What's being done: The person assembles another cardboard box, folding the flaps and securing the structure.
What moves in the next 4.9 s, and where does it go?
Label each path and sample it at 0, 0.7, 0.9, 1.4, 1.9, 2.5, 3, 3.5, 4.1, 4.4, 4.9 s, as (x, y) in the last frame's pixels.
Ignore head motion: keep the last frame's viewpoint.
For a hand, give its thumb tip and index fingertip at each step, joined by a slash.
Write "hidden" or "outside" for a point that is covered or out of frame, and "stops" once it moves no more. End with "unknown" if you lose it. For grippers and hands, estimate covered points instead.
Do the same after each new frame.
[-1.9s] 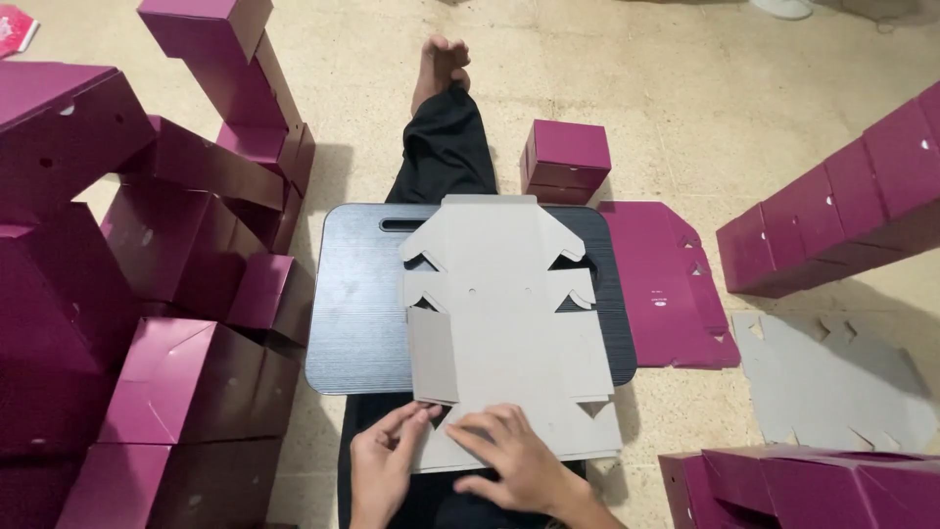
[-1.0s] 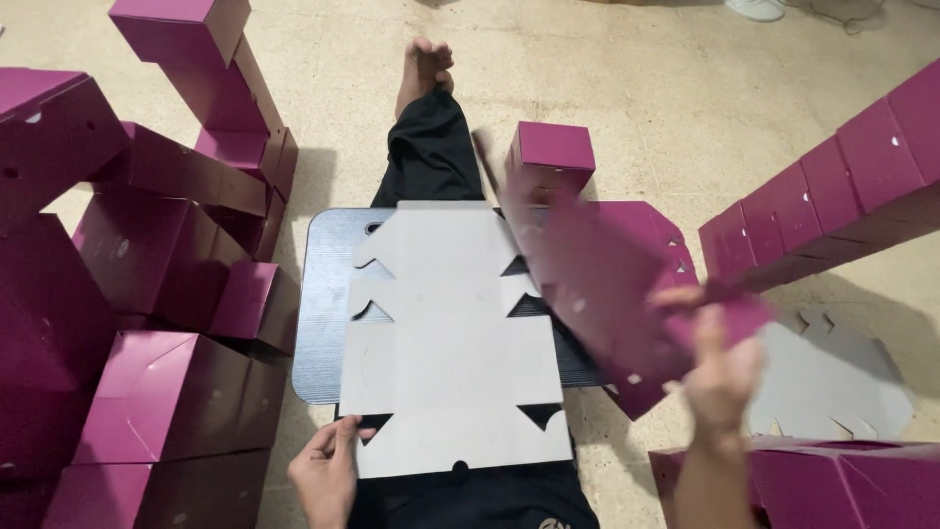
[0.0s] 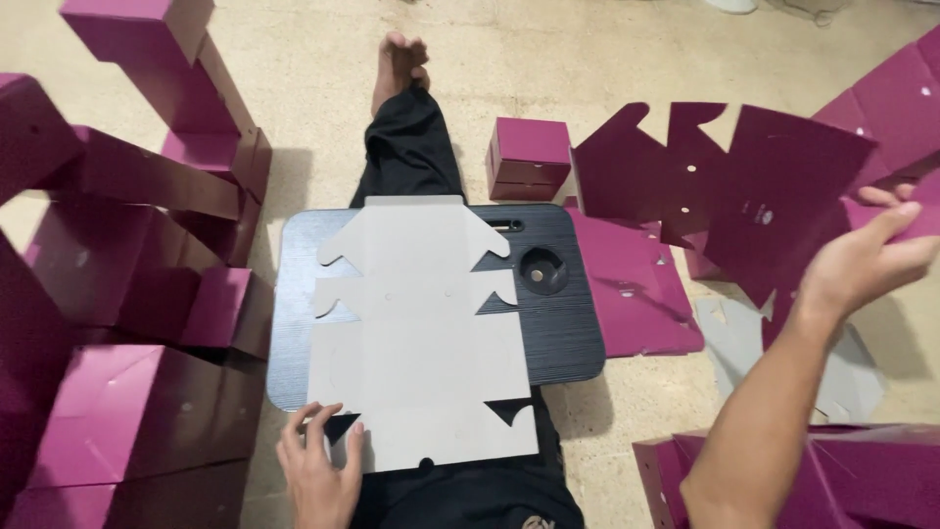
flat magenta and grey cardboard box blank: (752, 198) (635, 251) (615, 266) (610, 297) stops
flat magenta and grey cardboard box blank: (420, 332) (419, 330) (419, 331) (419, 334) (448, 344) (456, 333) (453, 345) (442, 380) stops
left hand: (358, 430)/(340, 410) (369, 435)/(349, 410) (372, 434)/(349, 409) (411, 386)/(386, 336) (462, 408)/(441, 357) (417, 460)/(447, 422) (403, 479)/(414, 465) (439, 347)/(446, 328) (436, 301)/(440, 273) stops
right hand: (917, 211)/(899, 205) (672, 276)/(662, 274) (637, 316)/(627, 299) (631, 349)/(615, 323) (431, 304)/(439, 261) (439, 293)/(442, 256) (427, 313)/(430, 269) (419, 351)/(419, 301) (442, 300)/(443, 287) (448, 285)/(444, 276) (443, 283)/(443, 256)

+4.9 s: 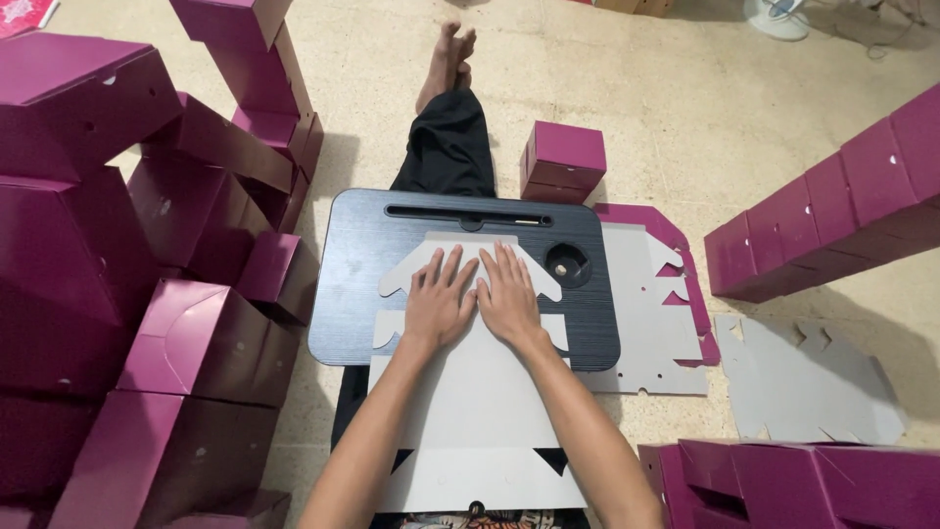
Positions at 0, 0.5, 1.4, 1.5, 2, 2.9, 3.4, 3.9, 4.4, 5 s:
left hand: (474, 291)/(477, 265) (465, 292)/(474, 262) (470, 295)/(481, 257) (472, 295)/(486, 255) (477, 295)/(475, 254) (479, 292)/(468, 252) (480, 294)/(469, 252) (478, 294)/(467, 257) (476, 292)/(462, 252) (465, 275)/(467, 230)
right hand: (478, 279)/(480, 252) (477, 271)/(479, 237) (485, 275)/(480, 254) (486, 276)/(479, 254) (499, 268)/(496, 247) (492, 274)/(487, 247) (490, 276)/(481, 246) (482, 270)/(475, 250) (482, 277)/(494, 248) (489, 276)/(496, 246)

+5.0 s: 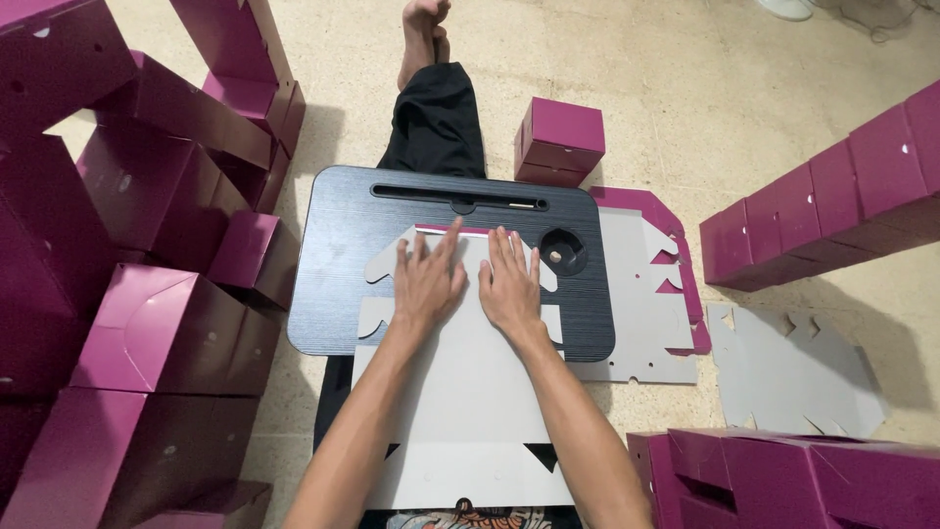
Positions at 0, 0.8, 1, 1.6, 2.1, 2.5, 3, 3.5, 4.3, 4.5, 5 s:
left hand: (458, 263)/(461, 216) (426, 261)/(428, 219) (433, 261)/(429, 225) (486, 257)/(486, 229) (456, 251)/(456, 231) (431, 255)/(431, 232) (432, 254)/(427, 228) (429, 253)/(424, 227) (446, 263)/(450, 237) (446, 262)/(452, 236) (493, 292)/(505, 264)
right hand: (483, 264)/(490, 233) (441, 264)/(439, 231) (472, 265)/(475, 232) (502, 270)/(504, 234) (503, 269)/(504, 235) (469, 269)/(472, 234) (445, 265)/(441, 229) (502, 268)/(502, 231) (495, 256)/(516, 222) (503, 259)/(516, 234) (537, 247)/(523, 231)

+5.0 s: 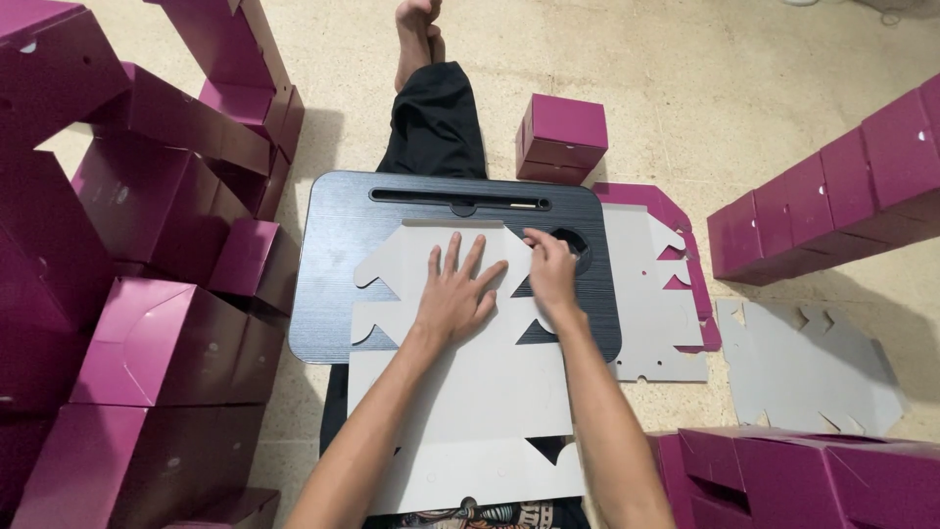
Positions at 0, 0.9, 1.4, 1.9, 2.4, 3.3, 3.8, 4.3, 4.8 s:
left hand: (493, 295)/(506, 266) (491, 296)/(505, 269) (474, 268)/(475, 239) (482, 277)/(484, 243) (475, 273)/(490, 245) stops
right hand: (538, 248)/(524, 232) (566, 240)/(548, 226) (505, 262)/(494, 254) (499, 251)/(501, 234) (498, 225)/(519, 200) (499, 290)/(528, 231) (497, 232)/(524, 196) (501, 251)/(528, 214) (503, 277)/(530, 234)

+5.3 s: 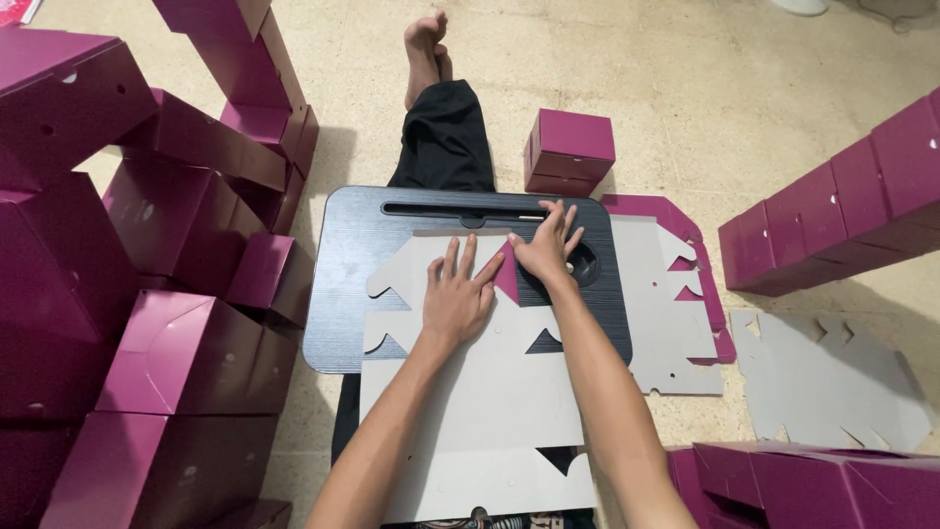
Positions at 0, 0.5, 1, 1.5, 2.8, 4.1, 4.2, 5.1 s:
left hand: (486, 283)/(503, 257) (488, 279)/(501, 253) (491, 282)/(502, 255) (492, 283)/(504, 257) (451, 272)/(465, 241) (376, 272)/(373, 254) (386, 280)/(376, 261) (436, 281)/(425, 261)
right hand: (509, 239)/(540, 207) (510, 294)/(536, 250) (511, 299)/(541, 250) (512, 245)/(539, 213) (464, 303)/(459, 266) (461, 286)/(472, 252) (461, 285)/(472, 252) (456, 287)/(461, 259)

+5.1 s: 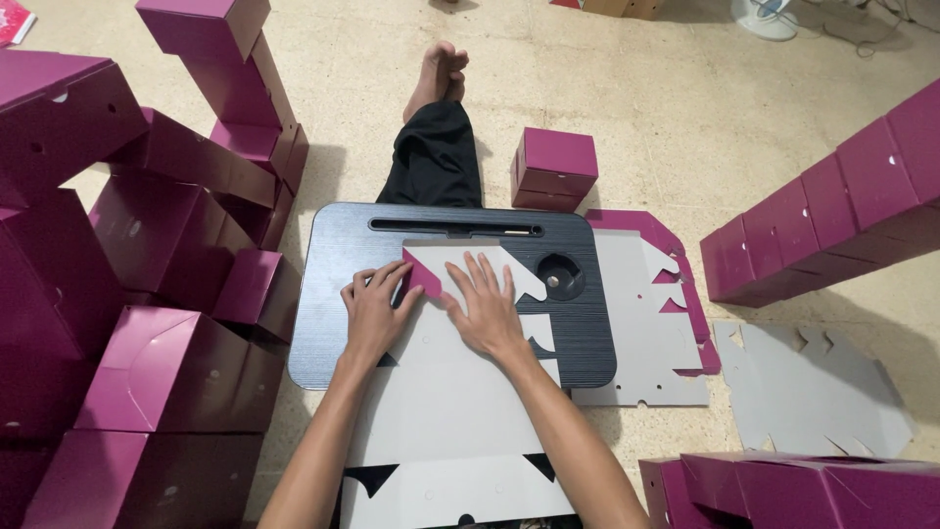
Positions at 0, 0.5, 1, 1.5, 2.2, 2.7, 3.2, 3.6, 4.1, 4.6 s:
left hand: (422, 288)/(411, 268) (426, 293)/(422, 277) (428, 295)/(427, 282) (427, 295)/(428, 284) (408, 265)/(406, 259) (409, 266)/(411, 257) (408, 276)/(407, 263) (410, 297)/(408, 263) (408, 270)/(405, 264) (410, 252)/(393, 251)
right hand: (441, 292)/(446, 266) (437, 298)/(438, 293) (439, 291)/(455, 262) (431, 295)/(437, 286) (434, 297)/(439, 282) (435, 295)/(432, 288) stops

